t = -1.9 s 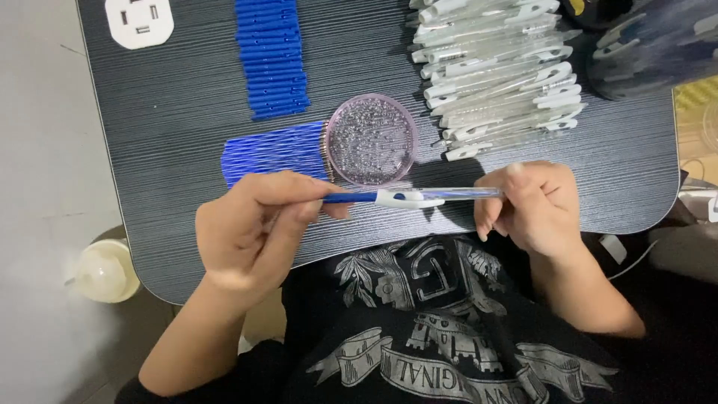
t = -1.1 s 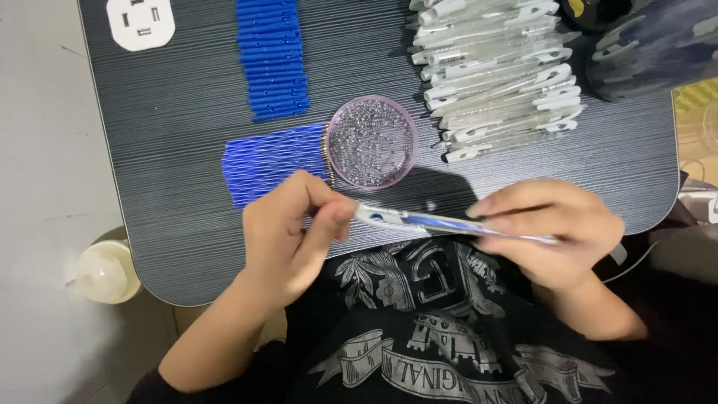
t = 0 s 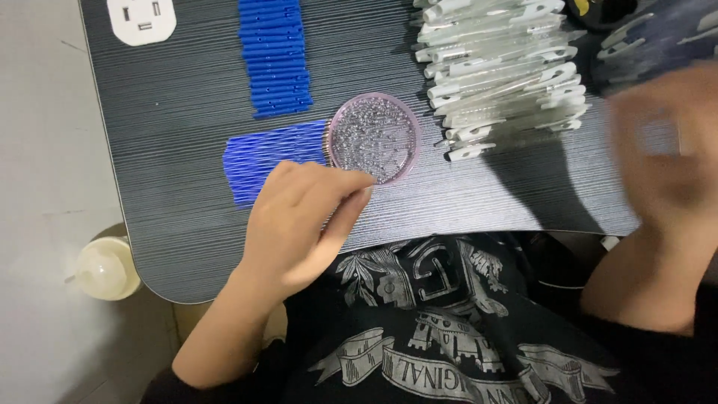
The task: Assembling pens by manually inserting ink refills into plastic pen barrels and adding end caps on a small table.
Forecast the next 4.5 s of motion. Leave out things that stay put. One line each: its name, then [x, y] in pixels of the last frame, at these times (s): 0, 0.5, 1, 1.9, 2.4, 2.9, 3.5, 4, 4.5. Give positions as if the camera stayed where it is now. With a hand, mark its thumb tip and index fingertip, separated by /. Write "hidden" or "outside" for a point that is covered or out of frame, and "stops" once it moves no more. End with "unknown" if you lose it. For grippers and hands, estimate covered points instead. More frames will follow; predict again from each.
clear pen barrel with white clip: [507, 143] [486, 188] [462, 155] [443, 158] [504, 151] [508, 151] [508, 157] [466, 136] [468, 139]
blue ink refill: hidden hidden hidden hidden hidden hidden [291, 112] [373, 152] [384, 153]
left hand: [366, 195]/[367, 183] [384, 153]/[390, 143] [400, 161]/[399, 155] [407, 155]/[396, 130] [330, 124]/[323, 119] [270, 125]/[271, 126] [255, 119]/[254, 120] [316, 155]/[325, 148] [329, 152]/[342, 148]
right hand: [616, 116]/[626, 107] [499, 187]/[497, 173] [478, 156]/[473, 136] [447, 169]/[441, 145] [477, 162]/[479, 155] [480, 165]/[483, 153] [481, 166]/[482, 157] [476, 130]/[476, 111] [476, 133]/[476, 116]

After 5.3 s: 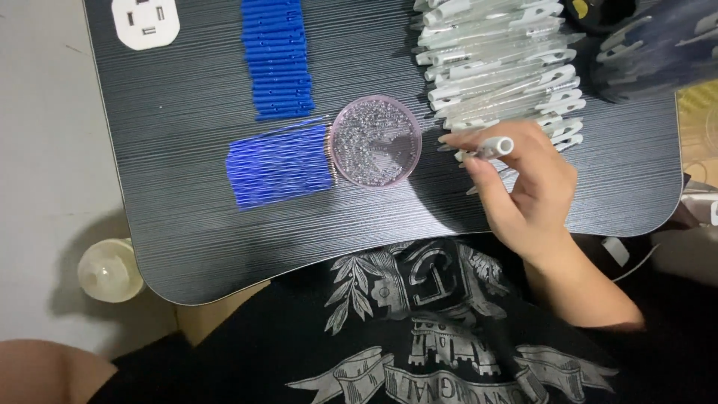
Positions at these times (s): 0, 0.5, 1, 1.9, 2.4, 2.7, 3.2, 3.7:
clear pen barrel with white clip: [487, 149] [490, 145] [501, 147] [505, 151] [457, 163] [440, 166] [426, 187] [431, 203]
blue end cap: hidden hidden hidden hidden [366, 165] [381, 174] [387, 192] [395, 206]
right hand: [468, 158]/[472, 152] [471, 157]/[478, 151] [482, 158]/[488, 149] [484, 162]/[491, 152] [463, 174]/[455, 143] [446, 173]/[442, 147] [436, 195]/[428, 168] [436, 209]/[435, 189]

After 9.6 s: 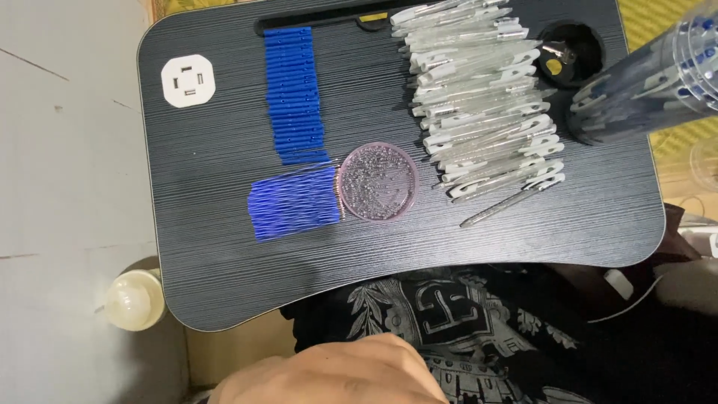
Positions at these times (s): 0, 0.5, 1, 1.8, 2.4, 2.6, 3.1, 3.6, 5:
clear pen barrel with white clip: [512, 202] [512, 202] [512, 202] [514, 224] [505, 211] [500, 207] [492, 194] [479, 198] [483, 188]
left hand: outside outside/[456, 403] [326, 391]/[441, 382] [352, 218]/[350, 210] [373, 192]/[378, 184] [383, 196]/[380, 186] [410, 219]/[408, 210] [369, 216]/[362, 191] [344, 196]/[351, 198]

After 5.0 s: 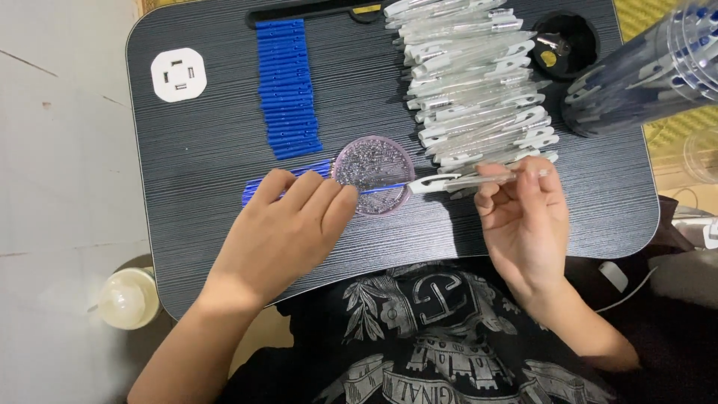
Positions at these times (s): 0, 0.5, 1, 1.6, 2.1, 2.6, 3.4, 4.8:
clear pen barrel with white clip: [478, 180] [474, 183] [483, 180] [439, 210] [480, 190] [483, 187] [497, 179] [467, 175]
blue ink refill: [379, 189] [387, 199] [382, 195] [407, 218] [485, 189] [490, 186] [506, 178] [467, 176]
blue end cap: hidden hidden hidden hidden hidden [310, 152] [329, 153] [377, 184]
left hand: [335, 191]/[342, 192] [346, 197]/[356, 203] [343, 196]/[350, 204] [381, 249]/[369, 209] [290, 161]/[287, 157] [295, 157]/[288, 157] [308, 163]/[315, 151] [345, 191]/[357, 182]
right hand: [537, 170]/[525, 167] [536, 173]/[526, 171] [543, 170]/[532, 168] [489, 198]/[479, 196] [508, 182]/[495, 178] [514, 179]/[500, 174] [547, 169]/[530, 168] [525, 170]/[510, 168]

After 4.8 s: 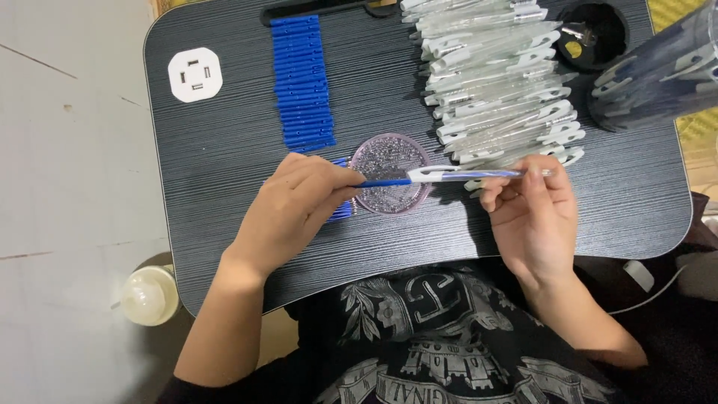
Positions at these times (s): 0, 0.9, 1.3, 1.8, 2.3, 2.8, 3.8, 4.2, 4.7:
clear pen barrel with white clip: [478, 174] [433, 208] [440, 216] hidden hidden hidden hidden hidden hidden
blue ink refill: [478, 175] [449, 210] [448, 219] hidden hidden hidden hidden hidden hidden
blue end cap: [384, 183] [367, 199] hidden hidden hidden hidden hidden hidden hidden
clear pen barrel with white clip: hidden [519, 172] [519, 172] [519, 172] [519, 172] [507, 177] [533, 166] [471, 189] [500, 179]
small metal spring: hidden hidden hidden hidden hidden hidden [435, 183] [417, 209] hidden
left hand: [352, 190]/[364, 181] [366, 191]/[364, 194] [372, 197]/[367, 208] [358, 246]/[360, 226] [358, 241]/[362, 227] [377, 195]/[387, 189] [423, 204]/[422, 196] [427, 217]/[419, 206] [314, 178]/[308, 173]
right hand: [538, 168]/[523, 166] [493, 199]/[471, 231] [471, 226]/[473, 221] unknown

